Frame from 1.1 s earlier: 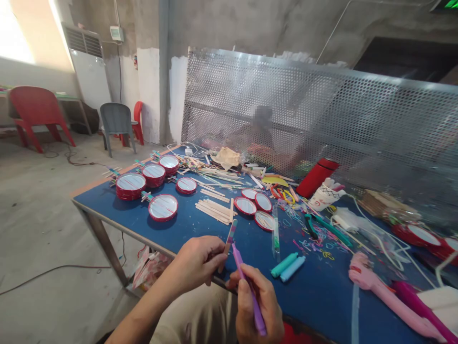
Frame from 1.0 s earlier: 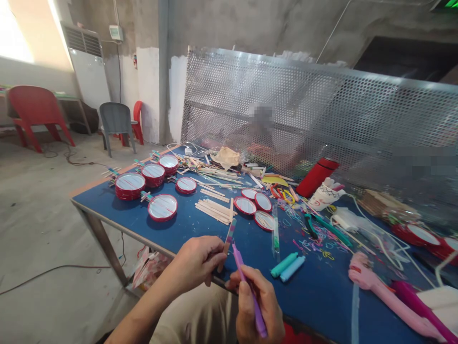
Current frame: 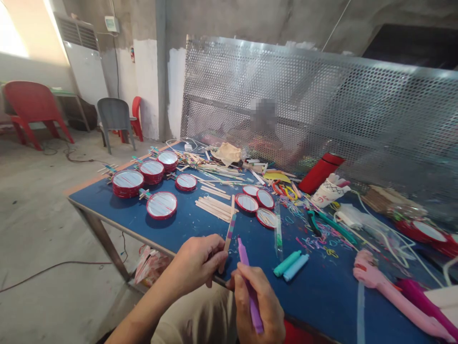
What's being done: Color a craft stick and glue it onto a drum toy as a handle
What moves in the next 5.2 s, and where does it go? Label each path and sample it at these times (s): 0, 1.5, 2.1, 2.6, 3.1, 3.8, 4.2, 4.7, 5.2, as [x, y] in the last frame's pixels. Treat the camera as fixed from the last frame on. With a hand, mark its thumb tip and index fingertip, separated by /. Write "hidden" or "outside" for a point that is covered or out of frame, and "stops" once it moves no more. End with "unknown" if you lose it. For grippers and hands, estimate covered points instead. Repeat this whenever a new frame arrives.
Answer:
purple marker: [250, 286] [245, 287] [241, 286] stops
right hand: [239, 280]/[239, 268] [238, 285]/[233, 268] stops

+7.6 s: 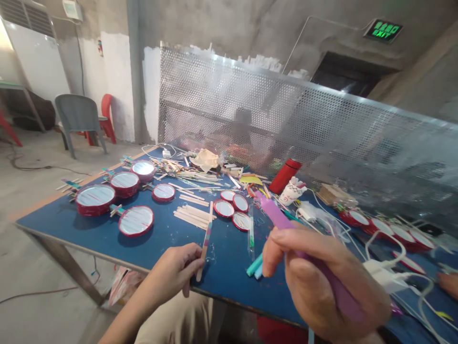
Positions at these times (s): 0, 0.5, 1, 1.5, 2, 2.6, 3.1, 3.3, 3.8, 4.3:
purple marker: hidden hidden [279, 253] [272, 228] [285, 244] [260, 266] stops
craft stick with colored stripes: [205, 249] [203, 250] [206, 235] [221, 248] [231, 244] stops
left hand: [205, 258]/[201, 271] [205, 256]/[199, 270] [208, 242]/[204, 256] [220, 255]/[218, 269] [231, 248]/[228, 261] [227, 254]/[227, 262] stops

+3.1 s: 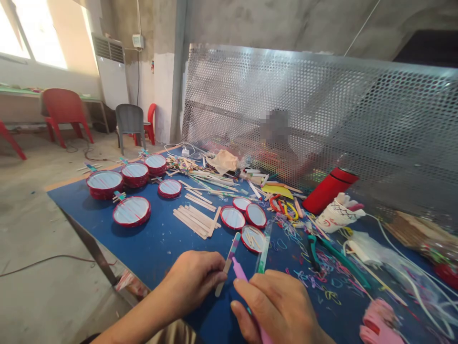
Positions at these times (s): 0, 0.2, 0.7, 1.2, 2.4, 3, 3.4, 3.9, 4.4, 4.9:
right hand: [241, 298]/[235, 287] [241, 295]/[235, 285] [241, 300]/[235, 288] [237, 301]/[232, 289] [237, 305]/[233, 292] [235, 310]/[231, 294] [234, 306]/[230, 293] stops

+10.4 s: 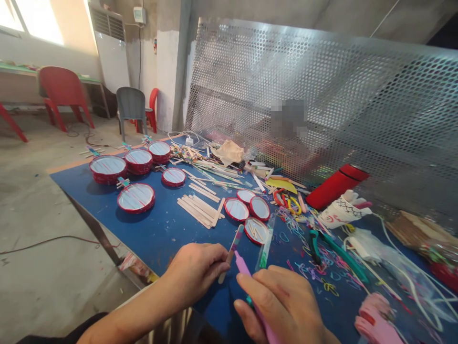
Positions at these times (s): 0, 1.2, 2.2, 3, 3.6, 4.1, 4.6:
purple marker: [256, 302] [268, 294] [264, 289] [260, 290] [256, 298] stops
right hand: [244, 296]/[238, 282] [248, 304]/[246, 268] [253, 296]/[245, 266] [253, 302]/[247, 271] [245, 309]/[243, 280] stops

